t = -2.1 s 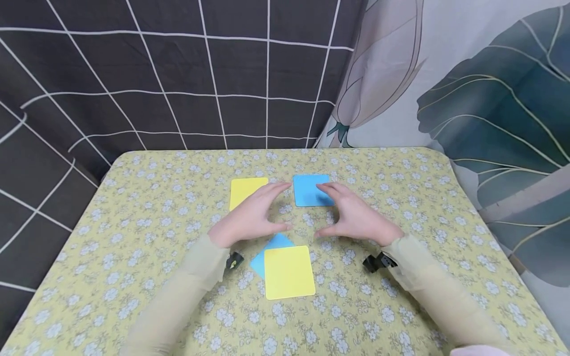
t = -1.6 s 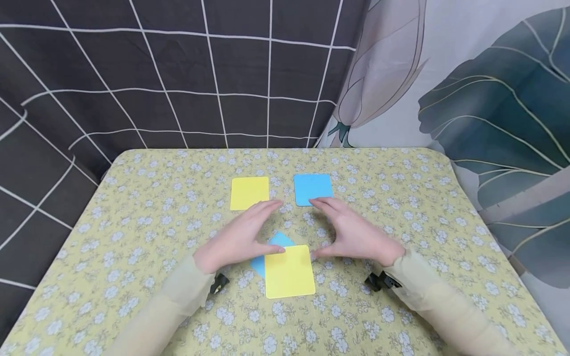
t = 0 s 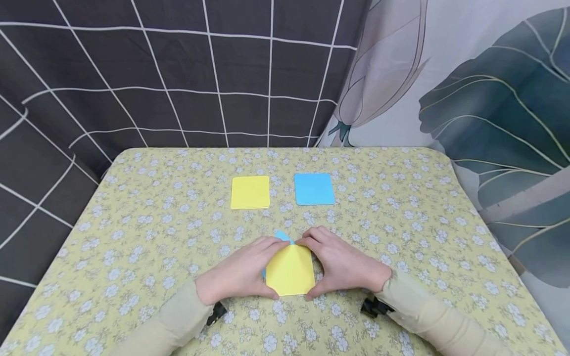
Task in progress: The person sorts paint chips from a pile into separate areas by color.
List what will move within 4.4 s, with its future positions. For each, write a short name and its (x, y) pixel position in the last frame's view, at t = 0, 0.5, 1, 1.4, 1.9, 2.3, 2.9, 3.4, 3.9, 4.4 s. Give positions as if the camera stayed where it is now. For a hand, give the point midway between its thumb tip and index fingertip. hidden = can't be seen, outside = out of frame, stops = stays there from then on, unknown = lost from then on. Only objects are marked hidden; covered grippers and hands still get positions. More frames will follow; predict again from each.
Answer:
yellow square paint chip: (290, 269) (289, 263) (285, 244) (277, 225) (257, 194) (252, 188) (249, 193) stops
left hand: (287, 270) (286, 266) (279, 247) (269, 227) (251, 195) (245, 189) (244, 191) (250, 197) (263, 212) (273, 228)
right hand: (303, 273) (302, 265) (298, 246) (291, 226) (273, 195) (265, 188) (262, 191) (268, 195) (279, 203) (289, 219)

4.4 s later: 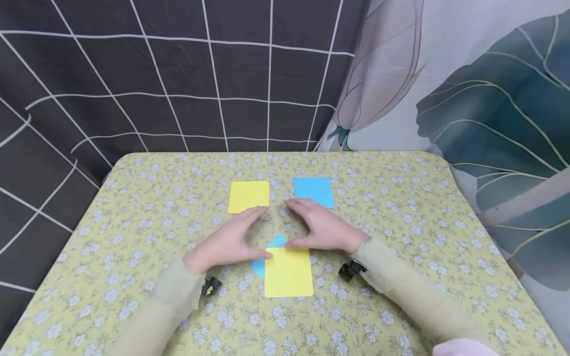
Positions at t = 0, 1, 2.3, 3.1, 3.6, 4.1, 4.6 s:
yellow square paint chip: (289, 272) (289, 272) (288, 271) (284, 260) (278, 246) (270, 227) (263, 210)
left hand: (273, 231) (282, 268) (283, 272) (276, 262) (268, 248) (261, 228) (255, 211)
right hand: (288, 223) (300, 250) (300, 274) (297, 263) (295, 247) (287, 227) (278, 211)

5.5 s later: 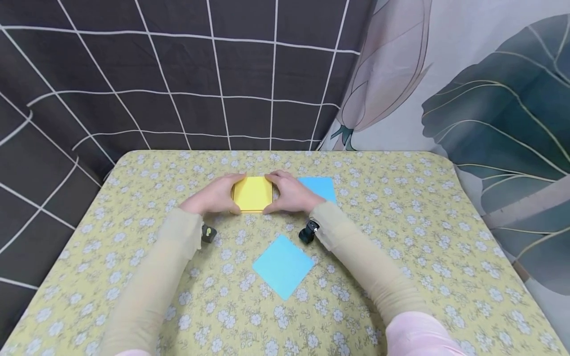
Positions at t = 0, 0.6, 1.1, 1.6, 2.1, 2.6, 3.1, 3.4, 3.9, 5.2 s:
blue square paint chip: (283, 266) (283, 266) (283, 266) (283, 266) (283, 266) (283, 266) (283, 266) (284, 266) (284, 266) (280, 252)
left hand: (244, 193) (244, 196) (250, 200) (262, 219) (266, 239) (271, 253) (277, 262) (280, 266) (282, 271) (282, 248)
right hand: (265, 193) (264, 197) (268, 192) (279, 199) (287, 214) (291, 241) (297, 263) (298, 268) (302, 271) (291, 259)

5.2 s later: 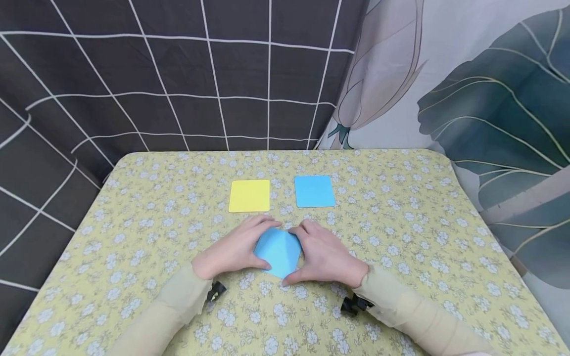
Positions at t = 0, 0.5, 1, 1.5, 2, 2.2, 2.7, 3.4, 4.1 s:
blue square paint chip: (279, 250) (280, 250) (281, 249) (281, 249) (285, 241) (289, 238) (299, 213) (316, 170) (313, 191)
left hand: (280, 247) (279, 250) (279, 248) (279, 249) (280, 242) (283, 238) (292, 213) (310, 170) (309, 190)
right hand: (289, 257) (295, 252) (296, 252) (292, 253) (298, 243) (302, 239) (310, 213) (328, 166) (322, 190)

